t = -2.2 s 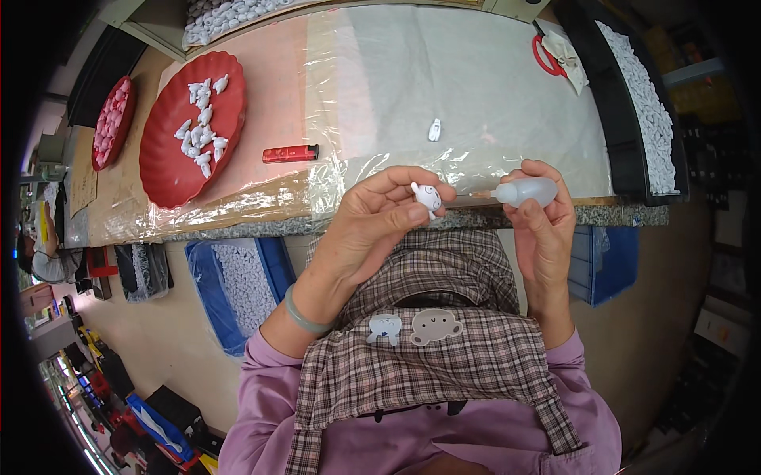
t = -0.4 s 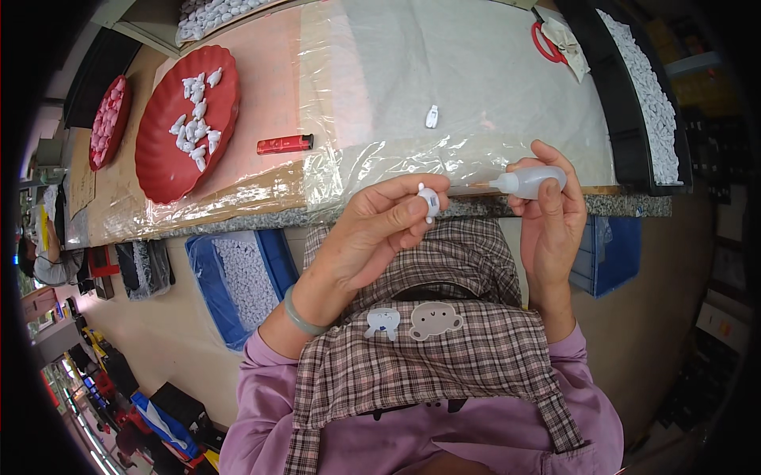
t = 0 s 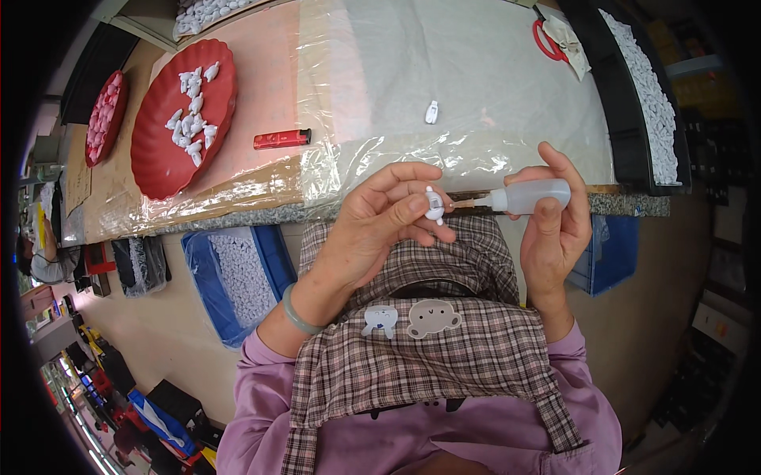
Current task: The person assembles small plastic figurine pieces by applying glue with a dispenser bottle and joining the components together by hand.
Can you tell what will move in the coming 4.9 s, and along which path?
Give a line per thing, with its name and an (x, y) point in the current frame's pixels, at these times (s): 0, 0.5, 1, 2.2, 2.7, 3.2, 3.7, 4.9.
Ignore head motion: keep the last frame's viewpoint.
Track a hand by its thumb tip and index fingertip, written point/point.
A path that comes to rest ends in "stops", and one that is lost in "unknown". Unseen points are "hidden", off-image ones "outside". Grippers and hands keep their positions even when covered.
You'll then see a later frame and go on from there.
translucent glue bottle: (530, 197) (527, 196) (531, 201) (520, 208) (518, 212) (512, 216) (505, 217) (511, 220)
white figurine head: (434, 205) (427, 203) (426, 196) (429, 201) (428, 201) (421, 199) (417, 195) (424, 208)
left hand: (422, 192)/(440, 179) (420, 195)/(441, 176) (418, 197)/(429, 167) (417, 202)/(429, 175) (418, 204)/(426, 179) (418, 206)/(418, 181) (417, 205)/(409, 180) (410, 202)/(428, 188)
right hand: (553, 199)/(543, 145) (544, 201)/(543, 146) (545, 211)/(552, 148) (525, 220)/(546, 155) (509, 228)/(541, 164) (507, 231)/(540, 170) (498, 233)/(529, 171) (507, 240)/(537, 173)

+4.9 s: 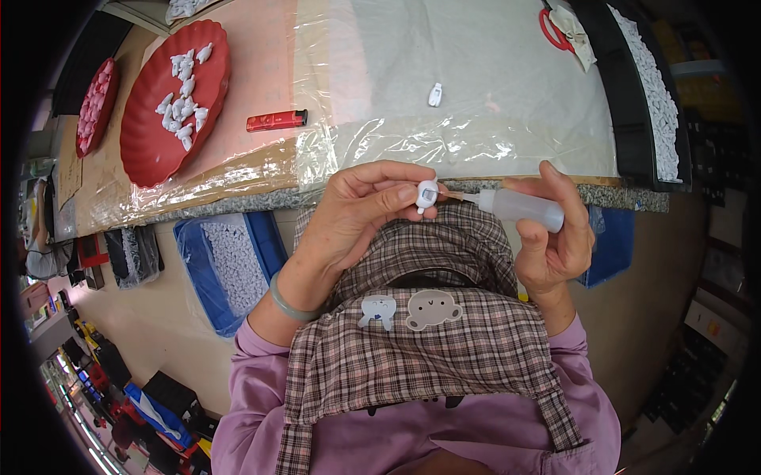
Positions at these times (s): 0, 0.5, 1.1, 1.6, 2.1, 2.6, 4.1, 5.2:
translucent glue bottle: (521, 208) (527, 157) (471, 98) (458, 100) (478, 129) (473, 172) (462, 188) (467, 208)
white figurine head: (427, 194) (411, 181) (370, 175) (361, 170) (379, 172) (384, 175) (390, 179) (400, 195)
white figurine body: (435, 95) (435, 95) (429, 93) (417, 100) (424, 126) (411, 174) (411, 181) (418, 202)
left hand: (413, 187)/(431, 173) (396, 178)/(410, 160) (354, 175)/(365, 153) (347, 172)/(361, 142) (364, 173)/(378, 144) (374, 180)/(383, 147) (394, 192)/(393, 159) (397, 206)/(406, 181)
right hand: (517, 229)/(548, 161) (510, 165)/(521, 132) (449, 101)/(460, 87) (431, 110)/(438, 97) (434, 138)/(437, 126) (429, 179)/(427, 165) (425, 186)/(427, 173) (426, 208)/(426, 192)

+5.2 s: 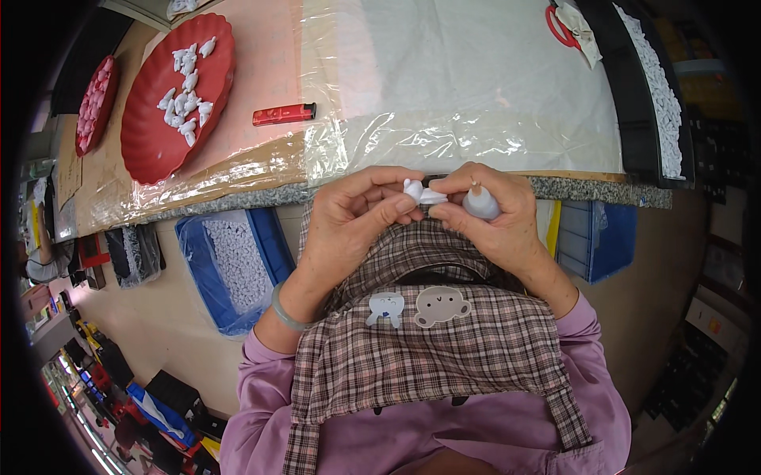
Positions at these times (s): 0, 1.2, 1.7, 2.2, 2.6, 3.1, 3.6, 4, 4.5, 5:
translucent glue bottle: (480, 203) (483, 229) (482, 184) (502, 170) (504, 168) (515, 157) (528, 148) (539, 159) (562, 166) (563, 181)
white figurine head: (413, 190) (424, 216) (418, 197) (351, 160) hidden hidden hidden hidden hidden hidden
white figurine body: (433, 197) (438, 222) (435, 193) (361, 144) hidden hidden hidden hidden hidden hidden
white figurine head: hidden hidden hidden hidden hidden hidden outside (452, 133) (453, 172) (450, 178)
left hand: (410, 201)/(418, 176) (419, 225)/(429, 202) (406, 188)/(425, 176) (320, 150)/(348, 132) (185, 83)/(179, 62) outside outside (438, 136)/(457, 103) (440, 169)/(459, 139) (443, 180)/(456, 147)
right hand: (439, 203)/(439, 187) (441, 227)/(443, 214) (439, 193)/(436, 178) (464, 172)/(454, 163) (471, 166)/(463, 158) (479, 152)/(475, 141) (510, 144)/(505, 118) (536, 160)/(527, 131) (549, 169)/(564, 128) (575, 186)/(576, 129)

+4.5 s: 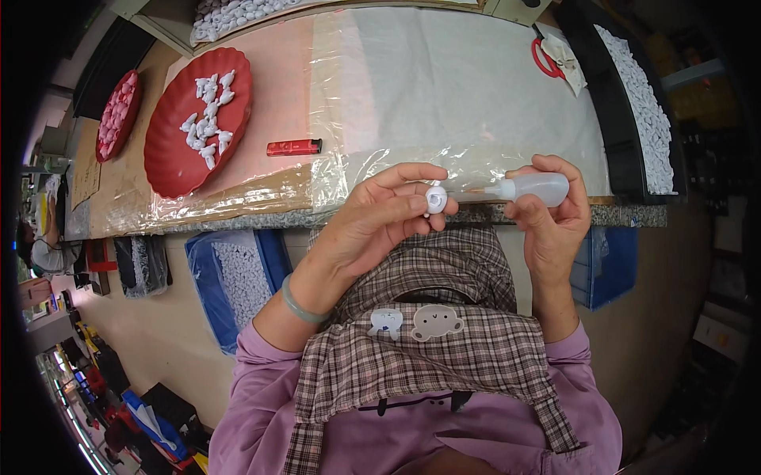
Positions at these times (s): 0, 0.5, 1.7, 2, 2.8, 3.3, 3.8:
translucent glue bottle: (534, 190) (532, 203) (515, 213) (517, 218) (512, 221) (508, 218) (513, 211)
white figurine head: (435, 199) (433, 205) (428, 207) (427, 206) (421, 203) (417, 197) (429, 212)
left hand: (423, 197)/(442, 171) (425, 207)/(439, 178) (421, 209)/(433, 186) (421, 208)/(429, 189) (418, 207)/(421, 189) (413, 200)/(419, 177) (413, 205)/(431, 187)
right hand: (520, 193)/(536, 156) (540, 206)/(545, 155) (515, 224)/(533, 169) (518, 231)/(537, 175) (501, 231)/(529, 185) (504, 228)/(524, 175) (511, 222)/(520, 173)

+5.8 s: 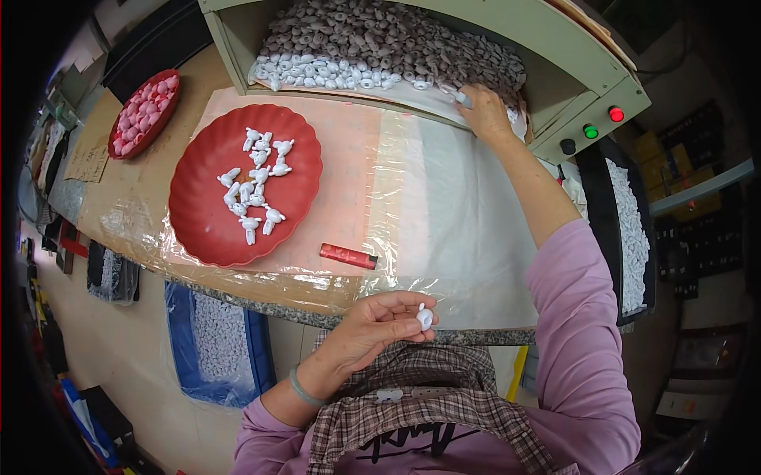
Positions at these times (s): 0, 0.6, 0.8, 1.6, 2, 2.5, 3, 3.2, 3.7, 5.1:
translucent glue bottle: (464, 100) (491, 129) (497, 224) (488, 321) (483, 326) (482, 334) (479, 348) (476, 346) (471, 325) (521, 303)
white figurine head: (424, 318) (405, 309) (407, 302) (429, 320) (433, 326) (437, 331) (433, 339) (432, 335) (422, 315) hidden
white figurine body: hidden (461, 135) (468, 219) (447, 324) (446, 328) (447, 333) (443, 342) (442, 340) (437, 320) hidden
left hand: (415, 322)/(429, 303) (398, 314)/(410, 294) (401, 309)/(411, 287) (425, 325)/(430, 304) (429, 333)/(430, 313) (436, 341)/(439, 320) (434, 345)/(438, 328) (434, 341)/(436, 325) (420, 321)/(423, 301) (462, 120)/(459, 125)
right hand: (461, 102)/(463, 86) (466, 133)/(459, 131) (474, 210)/(461, 212) (455, 325)/(453, 317) (451, 330)/(450, 322) (450, 338)/(451, 329) (445, 344)/(448, 338) (444, 342)/(446, 336) (443, 326)/(442, 311) (512, 307)/(515, 280)

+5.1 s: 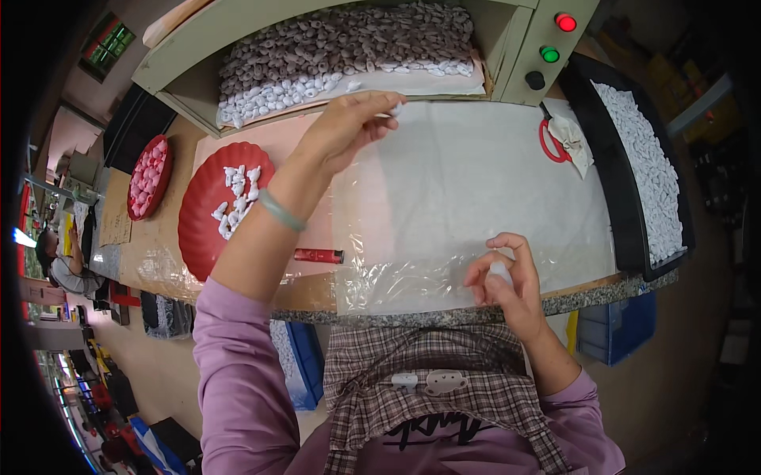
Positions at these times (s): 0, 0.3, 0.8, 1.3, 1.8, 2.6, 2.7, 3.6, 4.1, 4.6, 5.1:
translucent glue bottle: (499, 274) (499, 285) (509, 300) (501, 311) (499, 310) (490, 323) (490, 324) (494, 318) (491, 328) (491, 241) (454, 65)
white figurine head: (394, 110) (422, 255) (426, 302) (428, 304) (430, 305) (421, 303) (419, 302) (424, 312) (423, 315) (402, 290) (391, 289)
left hand: (391, 95)/(396, 101) (408, 253)/(426, 235) (411, 300)/(435, 281) (412, 300)/(434, 281) (415, 302)/(436, 283) (411, 301)/(418, 287) (411, 301)/(416, 287) (412, 307)/(430, 289) (410, 305)/(431, 292) (390, 289)/(407, 267) (380, 289)/(395, 274)
right hand: (487, 280)/(489, 249) (497, 287)/(492, 264) (511, 304)/(519, 256) (503, 317)/(514, 267) (499, 315)/(511, 268) (481, 331)/(504, 291) (478, 330)/(501, 295) (484, 326)/(498, 287) (483, 341)/(501, 297) (473, 253)/(485, 216) (447, 74)/(449, 66)

